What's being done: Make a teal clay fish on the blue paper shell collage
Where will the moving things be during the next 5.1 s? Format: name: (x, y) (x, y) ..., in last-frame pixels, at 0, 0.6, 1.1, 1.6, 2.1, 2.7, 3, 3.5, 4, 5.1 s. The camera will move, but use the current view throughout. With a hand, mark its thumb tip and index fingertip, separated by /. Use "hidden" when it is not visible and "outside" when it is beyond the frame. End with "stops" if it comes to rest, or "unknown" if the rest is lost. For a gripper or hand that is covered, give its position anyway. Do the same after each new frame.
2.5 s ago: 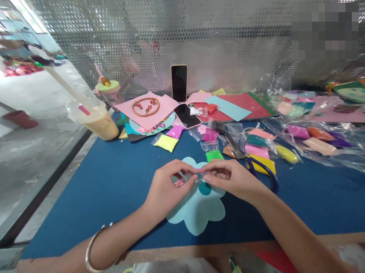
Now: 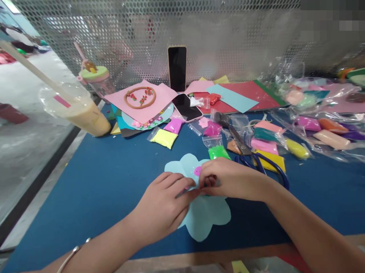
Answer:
left hand: (190, 198)/(201, 193) (190, 196)/(200, 192) (189, 197)/(201, 192) (191, 201)/(202, 189) (192, 208)/(200, 197) (193, 206)/(200, 196) (193, 203)/(200, 195) (189, 198)/(197, 191) (186, 198)/(195, 191) (198, 208)/(202, 184)
right hand: (202, 191)/(206, 194) (212, 180)/(207, 180) (218, 190)/(210, 183) (216, 192)/(210, 183) (218, 196)/(205, 189) (217, 197)/(205, 191) (219, 198)/(206, 190) (212, 200)/(199, 191) (213, 200)/(198, 189) (224, 199)/(207, 188)

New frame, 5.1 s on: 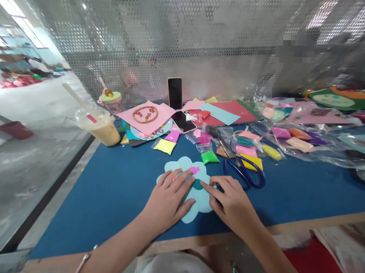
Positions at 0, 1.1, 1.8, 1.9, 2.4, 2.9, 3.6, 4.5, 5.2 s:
left hand: (193, 198)/(196, 180) (182, 195)/(190, 185) (182, 193)/(190, 185) (179, 189)/(187, 181) (165, 166)/(172, 163) (173, 146)/(177, 147) (186, 122)/(186, 117) (186, 169)/(186, 172) (184, 171)/(186, 173)
right hand: (215, 192)/(201, 184) (209, 196)/(196, 181) (214, 193)/(202, 184) (215, 190)/(204, 181) (221, 138)/(211, 125) (212, 139)/(205, 127) (212, 137)/(206, 131) (214, 136)/(207, 134) (213, 137)/(207, 135)

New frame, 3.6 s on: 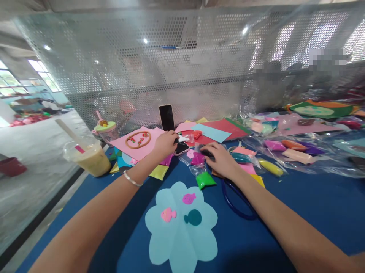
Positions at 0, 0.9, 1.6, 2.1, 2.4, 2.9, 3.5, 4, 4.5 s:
small bag of black clay: (206, 152) (209, 156) stops
left hand: (179, 144)/(179, 140) (181, 198)/(181, 201) (179, 200)/(182, 203) (180, 195)/(184, 198) (192, 205)/(195, 208) (199, 211)/(200, 215) (200, 213)/(201, 218) (193, 211)/(202, 214) (195, 216)/(202, 220)
right hand: (207, 157)/(200, 152) (208, 157)/(200, 154) (207, 158)/(201, 156) (207, 158)/(201, 156) (207, 159)/(200, 158) stops

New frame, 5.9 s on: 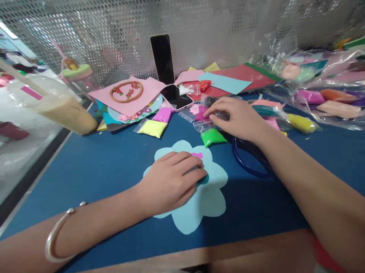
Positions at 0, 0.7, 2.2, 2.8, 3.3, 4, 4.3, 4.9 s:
small bag of black clay: (218, 112) (218, 109) (171, 122) (174, 122) (177, 125) (178, 126) (177, 125) (173, 123)
left hand: (197, 178)/(206, 176) (187, 168)/(204, 165) (172, 126)/(172, 131) (177, 128)/(175, 132) (178, 131)/(178, 132) (177, 130)/(177, 134) (177, 129)/(176, 134) (171, 129)/(171, 134)
right hand: (212, 117)/(205, 119) (213, 112)/(205, 109) (166, 124)/(182, 135) (172, 124)/(181, 135) (172, 128)/(186, 134) (179, 126)/(184, 137) (179, 123)/(182, 136) (174, 128)/(179, 138)

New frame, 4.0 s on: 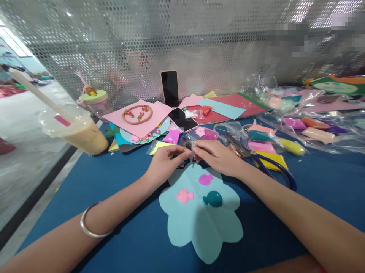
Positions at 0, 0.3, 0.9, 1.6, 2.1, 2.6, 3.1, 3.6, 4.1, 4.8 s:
left hand: (194, 153)/(192, 157) (194, 153)/(191, 157) (189, 153)/(188, 157) (190, 153)/(185, 154) (189, 156)/(189, 162) (182, 153)/(188, 152) (179, 146)/(192, 148) (183, 148)/(186, 150) (183, 147)/(185, 148) (181, 146)/(185, 149)
right hand: (194, 150)/(198, 159) (194, 147)/(197, 159) (192, 152)/(195, 160) (191, 155)/(195, 162) (194, 157)/(203, 163) (194, 151)/(202, 159) (190, 161)/(188, 146) (187, 162)/(186, 151) stops

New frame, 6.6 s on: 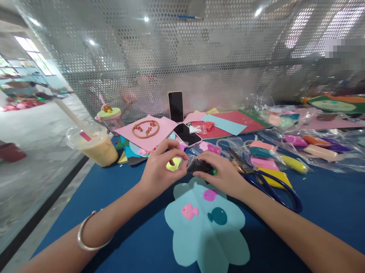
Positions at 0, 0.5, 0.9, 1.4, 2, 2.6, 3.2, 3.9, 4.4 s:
small bag of black clay: (200, 165) (199, 161) (198, 160) (200, 166) (199, 168) (198, 166) (199, 157) (204, 152) (205, 153)
left hand: (184, 162)/(189, 161) (181, 154)/(186, 155) (181, 157)/(187, 159) (187, 163)/(191, 162) (183, 163)/(188, 162) (183, 161)/(189, 158) (183, 153)/(182, 156) (225, 207)/(224, 209) (228, 208)/(232, 210)
right hand: (193, 173)/(194, 165) (195, 168)/(196, 161) (196, 167)/(197, 158) (194, 173)/(194, 163) (193, 175)/(193, 166) (194, 173)/(194, 164) (197, 164)/(199, 158) (200, 158)/(201, 150) (199, 159)/(200, 147)

